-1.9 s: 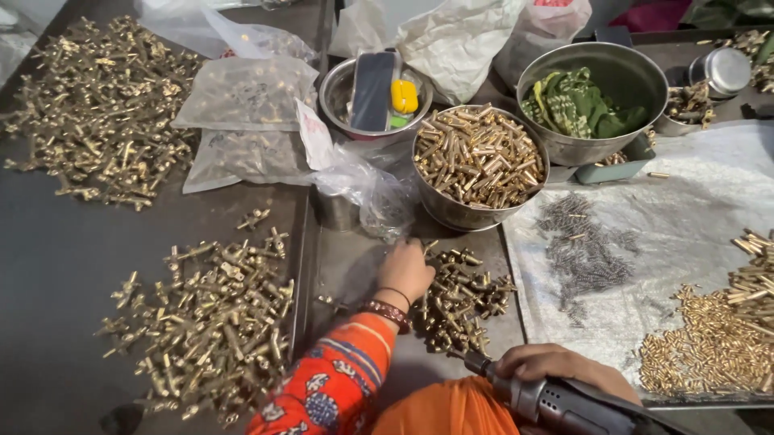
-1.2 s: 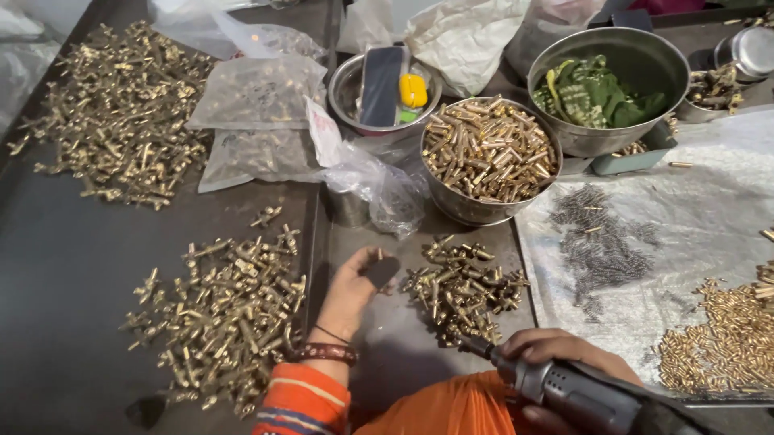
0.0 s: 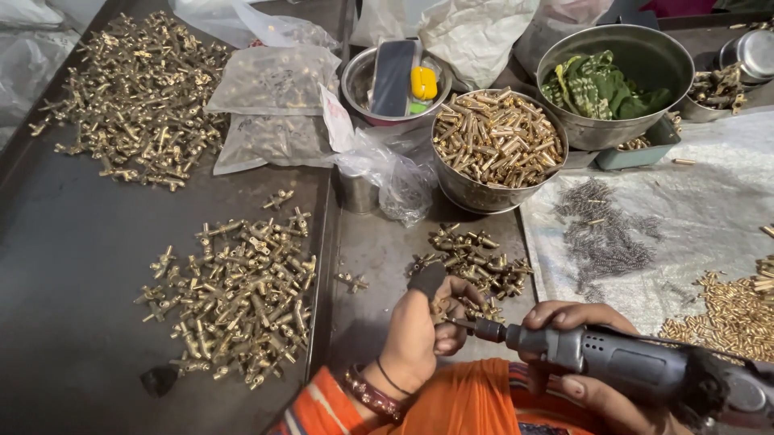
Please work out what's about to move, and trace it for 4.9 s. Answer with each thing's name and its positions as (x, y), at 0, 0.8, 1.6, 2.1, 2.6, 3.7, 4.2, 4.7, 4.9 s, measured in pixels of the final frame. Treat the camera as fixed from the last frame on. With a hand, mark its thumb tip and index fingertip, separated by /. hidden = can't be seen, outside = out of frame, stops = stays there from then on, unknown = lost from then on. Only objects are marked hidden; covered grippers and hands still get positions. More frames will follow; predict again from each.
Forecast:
gray electric rotary tool: (635, 362) (629, 333) (582, 371) (605, 341) (626, 357) (607, 370) (588, 371) (587, 361) (584, 365)
left hand: (435, 266)/(472, 301) (447, 295)/(474, 283) (438, 235)/(445, 229) (444, 255)/(449, 261) (451, 257)/(469, 284) (319, 248)/(312, 250) (410, 275)/(425, 249) (403, 266)/(416, 248) (399, 268)/(414, 259)
right hand: (562, 383)/(556, 326) (588, 354)/(565, 303) (524, 377)/(520, 339) (532, 349)/(537, 303) (555, 370)/(559, 318) (542, 378)/(547, 327) (522, 384)/(526, 333) (519, 372)/(525, 322) (519, 374)/(525, 323)

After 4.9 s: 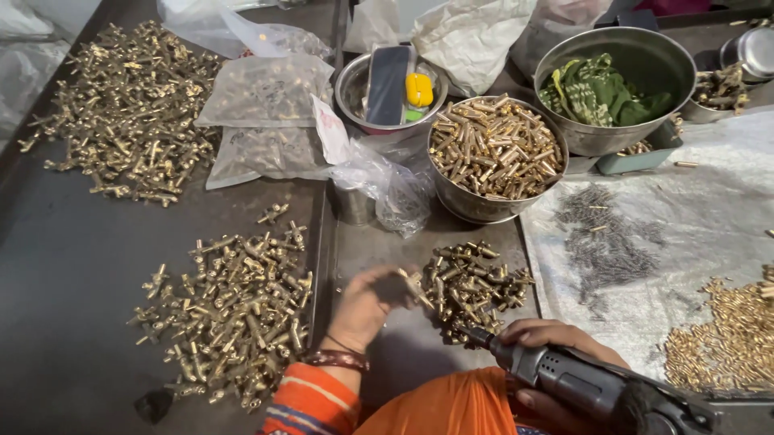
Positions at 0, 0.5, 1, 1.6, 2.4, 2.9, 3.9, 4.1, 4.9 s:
gray electric rotary tool: (587, 383) (578, 392) (580, 395) (587, 400) (616, 369) (616, 356) (584, 420) (586, 418) (601, 417)
brass valve fitting: (415, 289) (384, 327) (392, 322) (392, 325) stops
brass valve fitting: hidden hidden hidden hidden (449, 312) (452, 307) (457, 327) hidden hidden
left hand: (396, 281)/(411, 271) (393, 291)/(408, 276) (380, 286)/(385, 270) (412, 306)/(422, 274) (450, 283)/(464, 308) (443, 269)/(467, 295) (457, 298)/(477, 318) (401, 300)/(406, 284) (401, 293)/(412, 279)
right hand: (520, 393)/(524, 340) (514, 398)/(517, 348) (512, 404)/(514, 353) (521, 409)/(524, 358) (547, 380)/(548, 328) (547, 375)/(548, 323) (548, 420)/(525, 407) (559, 417)/(536, 394) (545, 418)/(543, 376)

